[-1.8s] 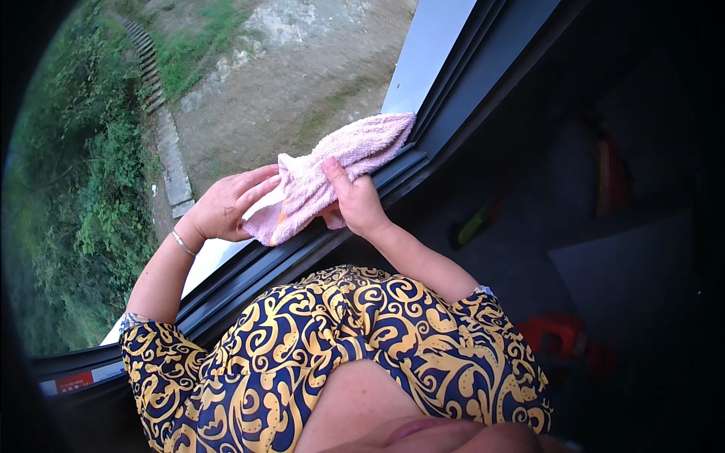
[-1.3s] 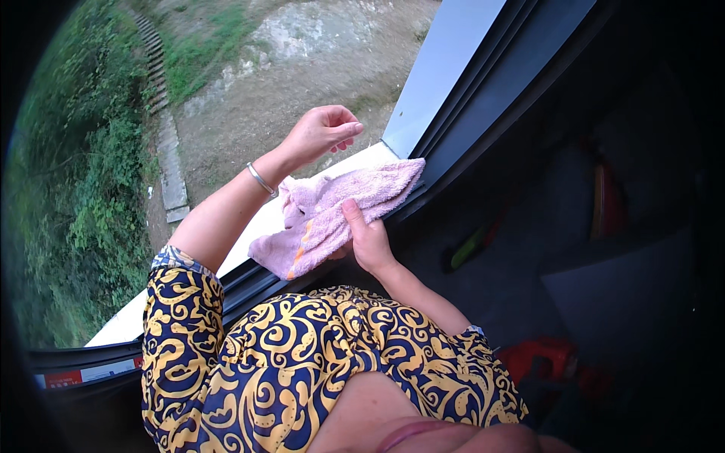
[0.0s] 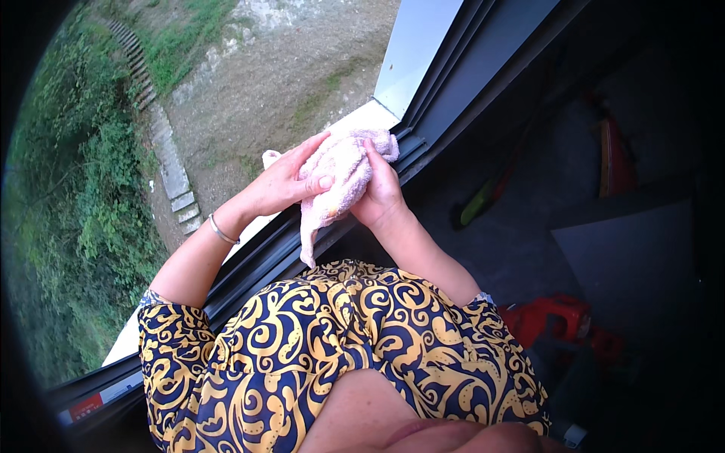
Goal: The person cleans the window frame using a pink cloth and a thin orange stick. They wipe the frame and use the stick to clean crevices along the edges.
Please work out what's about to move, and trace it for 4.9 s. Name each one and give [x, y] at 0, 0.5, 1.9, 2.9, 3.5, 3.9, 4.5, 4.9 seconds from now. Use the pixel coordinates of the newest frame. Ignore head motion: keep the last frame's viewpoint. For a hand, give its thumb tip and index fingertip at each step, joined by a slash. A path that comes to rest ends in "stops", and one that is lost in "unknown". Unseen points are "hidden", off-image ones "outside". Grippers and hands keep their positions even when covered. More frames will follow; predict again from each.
pink cloth: [340, 179] [355, 167] [316, 180] [297, 184] [303, 180] [297, 174] [308, 173] [307, 122]
thin orange stick: hidden hidden hidden hidden hidden [398, 227] [399, 227] [315, 223]
left hand: [330, 186]/[329, 138] [357, 207]/[332, 109] [264, 234]/[292, 200] [282, 82]/[277, 79] [275, 85]/[275, 89] [278, 69]/[277, 74] [261, 85]/[263, 72] [310, 139]/[310, 119]
right hand: [368, 138]/[337, 137] [384, 125]/[356, 120] [324, 158]/[303, 168] [308, 161]/[297, 160] [313, 165]/[302, 152] [339, 187]/[332, 177] [367, 162]/[343, 162] [309, 147]/[292, 145]

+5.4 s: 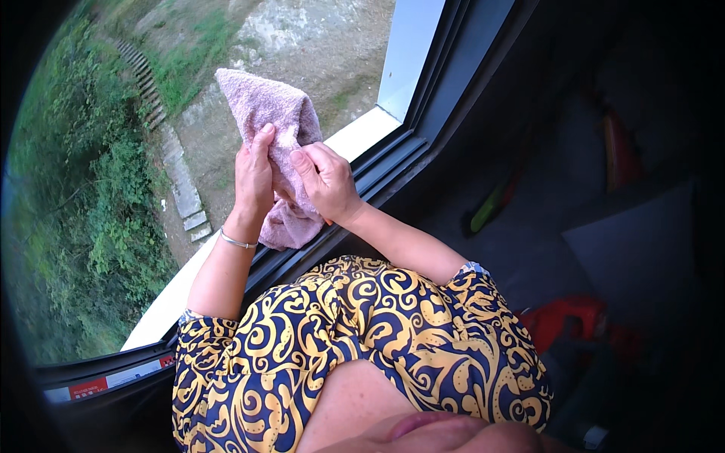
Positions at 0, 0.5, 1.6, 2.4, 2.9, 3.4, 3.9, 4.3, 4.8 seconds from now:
pink cloth: [283, 142] [320, 150] [334, 196] [345, 186] [389, 162] [341, 174] [337, 178] [346, 173] [321, 194]
thin orange stick: hidden hidden [290, 191] [332, 192] [360, 193] [301, 143] [286, 175] [303, 159] [258, 213]
left hand: [269, 128]/[280, 132] [328, 147]/[331, 139] [331, 187]/[361, 162] [361, 206]/[360, 149] [373, 175]/[386, 171] [333, 139]/[347, 140] [311, 162]/[325, 160] [330, 149]/[344, 148] [279, 194]/[293, 188]
right hand: [290, 161]/[298, 159] [308, 178]/[323, 135] [364, 176]/[347, 182] [362, 173]/[369, 150] [380, 161]/[389, 140] [373, 147]/[377, 136] [361, 162]/[363, 153] [369, 156]/[375, 144] [348, 178]/[341, 157]

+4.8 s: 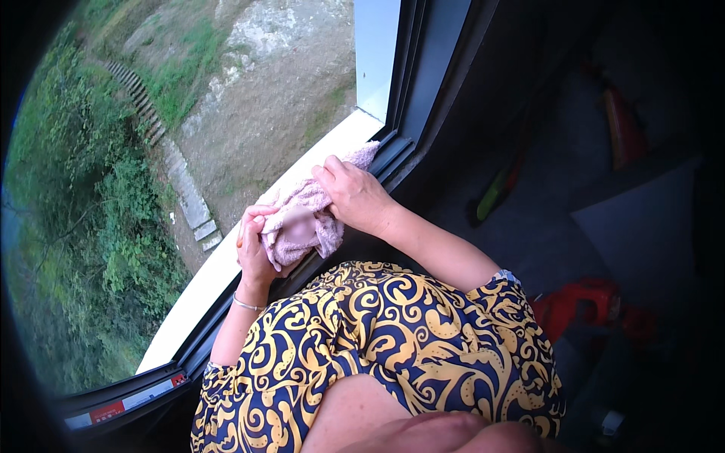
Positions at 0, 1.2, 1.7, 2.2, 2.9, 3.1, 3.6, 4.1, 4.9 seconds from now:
pink cloth: [304, 213] [299, 212] [297, 212] [303, 215] [354, 194] [369, 196] [375, 190] [380, 191] [370, 187]
left hand: [259, 218]/[273, 210] [268, 223]/[281, 210] [267, 221]/[279, 210] [269, 224]/[281, 215] [359, 253]/[359, 240] [404, 258]/[400, 242] [412, 247]/[408, 235] [420, 243]/[414, 234] [385, 248]/[381, 233]
right hand: [332, 192]/[320, 170] [416, 140]/[418, 144] [313, 50]/[328, 49] [346, 163]/[319, 142] [353, 201]/[365, 179] [376, 193]/[388, 175] [386, 186]/[394, 165] [393, 178]/[399, 162] [368, 190]/[387, 165]

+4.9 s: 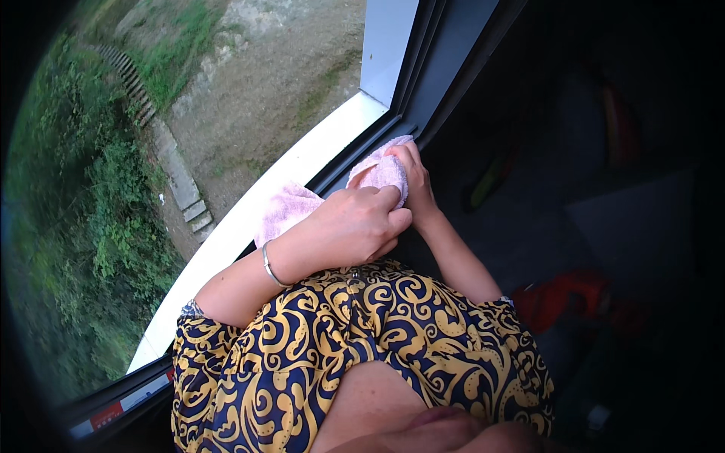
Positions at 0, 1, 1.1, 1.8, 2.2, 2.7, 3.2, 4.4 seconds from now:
pink cloth: [374, 176] [380, 164] [382, 164] [341, 197] [335, 190] [335, 183] [331, 190] [328, 174]
thin orange stick: hidden hidden hidden [314, 145] [274, 182] [266, 202] [267, 220] [276, 129]
left hand: [388, 239]/[385, 224] [400, 222]/[397, 210] [399, 221]/[396, 208] [345, 142]/[354, 152] [304, 167]/[316, 165] [291, 178]/[303, 176] [286, 197]/[299, 193] [308, 123]/[319, 123]
right hand: [369, 178]/[390, 154] [378, 166]/[399, 147] [379, 165]/[399, 147] [378, 142]/[385, 130] [367, 153]/[370, 140] [387, 160]/[403, 132] [405, 128]/[424, 118] [361, 142]/[360, 126]

